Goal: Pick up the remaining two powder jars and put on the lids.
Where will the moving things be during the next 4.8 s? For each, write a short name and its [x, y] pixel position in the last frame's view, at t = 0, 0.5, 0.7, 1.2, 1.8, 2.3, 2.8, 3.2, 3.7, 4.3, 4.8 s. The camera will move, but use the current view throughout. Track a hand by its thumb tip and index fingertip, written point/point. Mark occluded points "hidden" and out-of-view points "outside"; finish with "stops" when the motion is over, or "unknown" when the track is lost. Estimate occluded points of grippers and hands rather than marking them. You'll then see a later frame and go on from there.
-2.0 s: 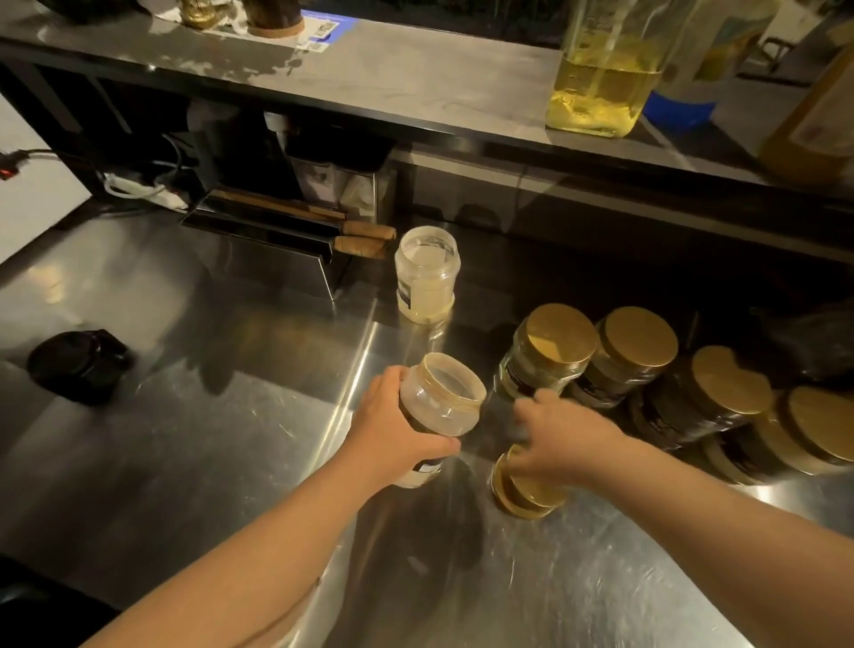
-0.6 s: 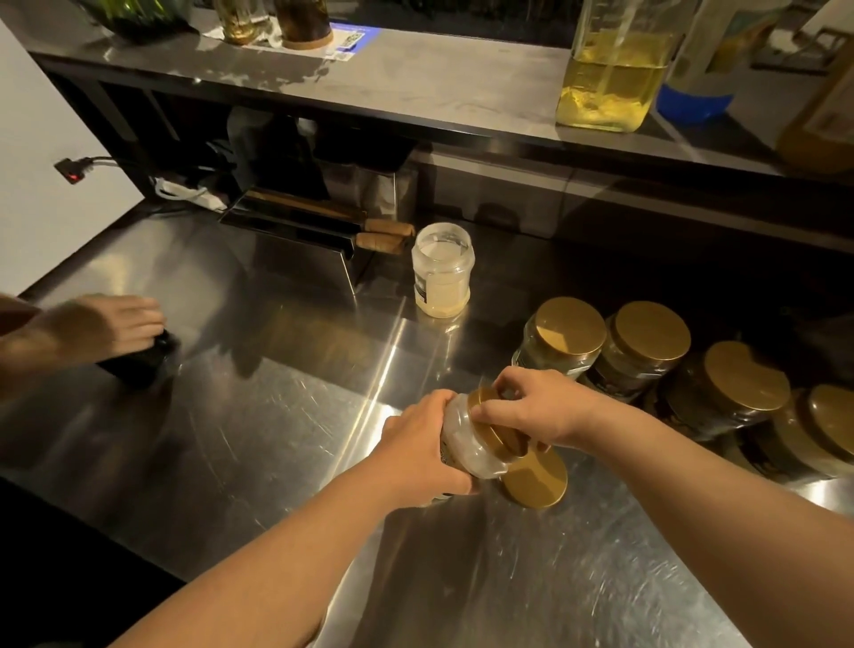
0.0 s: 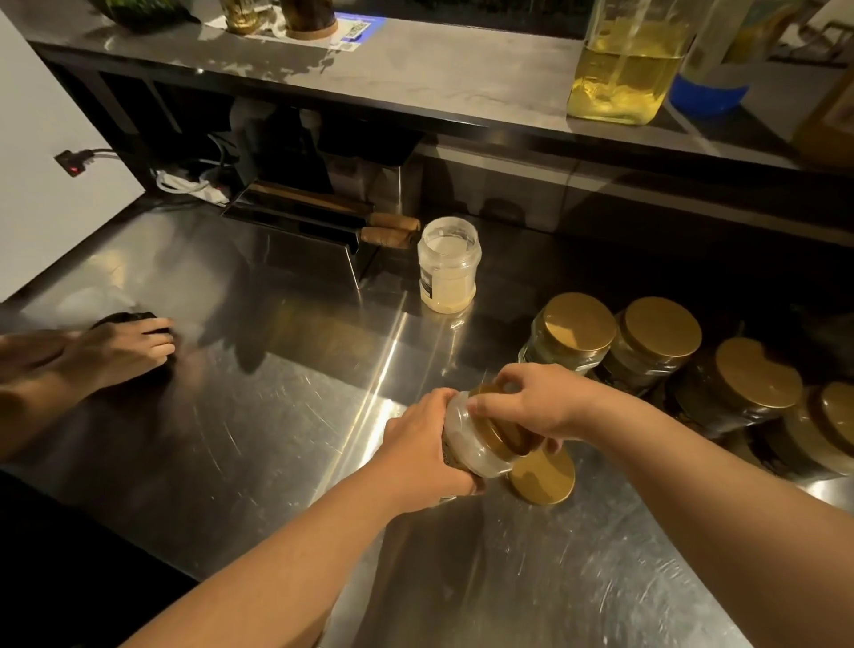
clear jar of white powder: [464, 442] [461, 437] [463, 441] [467, 445] [465, 443] [464, 445] [462, 428] [480, 333] [491, 329] [495, 318] [495, 318]
gold jar lid: [503, 421] [491, 415] [498, 421] [497, 425] [494, 425] [490, 416] [469, 392] [482, 299] [504, 299] [502, 292] [502, 292]
clear jar of pale yellow powder: [448, 266] [448, 266] [448, 266] [448, 266] [448, 266] [448, 266] [448, 266] [448, 266] [448, 266] [421, 278] [413, 356]
left hand: [478, 485]/[464, 402] [474, 485]/[459, 403] [478, 484]/[460, 399] [479, 487]/[461, 403] [479, 486]/[462, 401] [480, 487]/[458, 402] [490, 461]/[446, 383] [468, 374]/[437, 321] [432, 352]/[413, 321] [394, 348]/[376, 317] [432, 402]/[402, 336]
right hand: [463, 406]/[489, 392] [476, 439]/[467, 370] [459, 398]/[485, 392] [480, 443]/[473, 383] [479, 455]/[471, 386] [456, 410]/[480, 399] [431, 403]/[462, 364] [460, 331]/[474, 267] [441, 302]/[482, 219] [403, 283]/[431, 194] [422, 369]/[437, 262]

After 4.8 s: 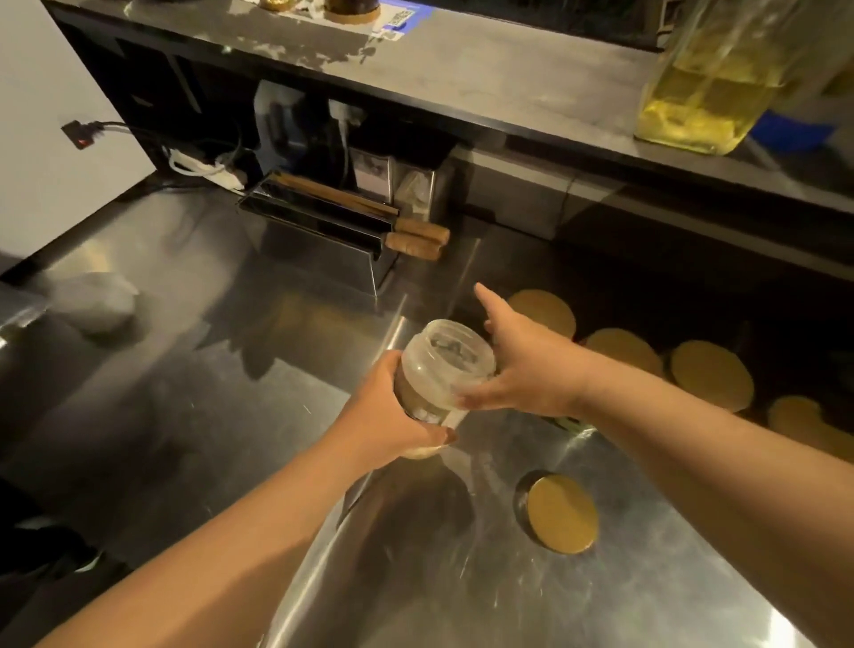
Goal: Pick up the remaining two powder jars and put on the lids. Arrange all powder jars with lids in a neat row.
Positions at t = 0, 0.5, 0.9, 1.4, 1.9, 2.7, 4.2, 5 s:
clear jar of white powder: [534, 327] [534, 327] [534, 327] [534, 327] [534, 327] [534, 327] [534, 327] [523, 344]
clear jar of pale yellow powder: [438, 385] [466, 451] [467, 471] [531, 490] [603, 522] [667, 542] [506, 393] [460, 327]
gold jar lid: [562, 513] [538, 510] [558, 457] [603, 479] [689, 503] [808, 538] [507, 344] [465, 298]
left hand: [456, 438]/[426, 360] [491, 504]/[450, 416] [485, 537]/[458, 437] [553, 568]/[530, 453] [644, 616]/[608, 473] outside/[671, 491] [543, 406]/[496, 292] [473, 345]/[464, 262]
right hand: [451, 405]/[473, 284] [534, 549]/[544, 475] [539, 499]/[538, 406] [603, 527]/[572, 423] [680, 509]/[642, 430] [819, 597]/[732, 445] [742, 424]/[750, 365] [529, 361]/[547, 292]

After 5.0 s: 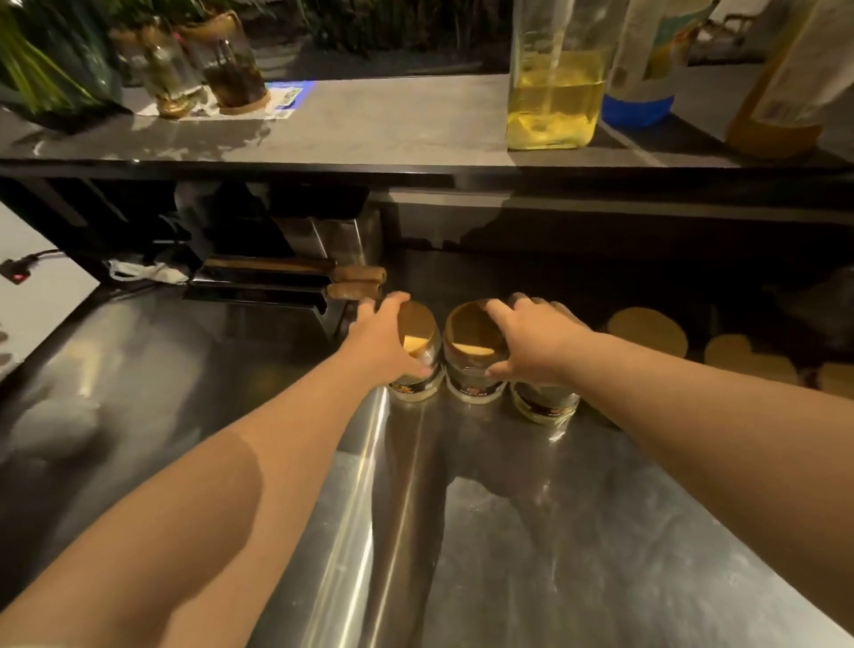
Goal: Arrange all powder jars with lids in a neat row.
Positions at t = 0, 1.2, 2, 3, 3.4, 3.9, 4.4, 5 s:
clear jar of white powder: [475, 355] [467, 339] [476, 337] stops
gold jar lid: [475, 329] [468, 310] [476, 310] stops
gold jar lid: [411, 327] [408, 307] [395, 301] stops
gold-lidded jar of greenish powder: [544, 387] [544, 387] [542, 366] [543, 340] stops
gold-lidded jar of beige powder: [632, 354] [632, 354] [632, 354] [620, 367] [617, 357] [619, 350] stops
gold-lidded jar of dark powder: [734, 367] [734, 367] [734, 367] [734, 367] [734, 367] [724, 396] [706, 360] [710, 366]
left hand: [430, 369]/[403, 294] [418, 337]/[394, 282] [461, 353]/[464, 273] [475, 327]/[462, 276] [472, 326]/[461, 276] [472, 324]/[462, 276] [469, 325]/[459, 276] [467, 328]/[453, 279]
right hand: [481, 370]/[482, 302] [470, 347]/[480, 280] [525, 368]/[543, 297] [619, 370]/[611, 303] [624, 366]/[594, 300] [702, 394]/[688, 294] [723, 374]/[688, 293] [727, 385]/[726, 286]

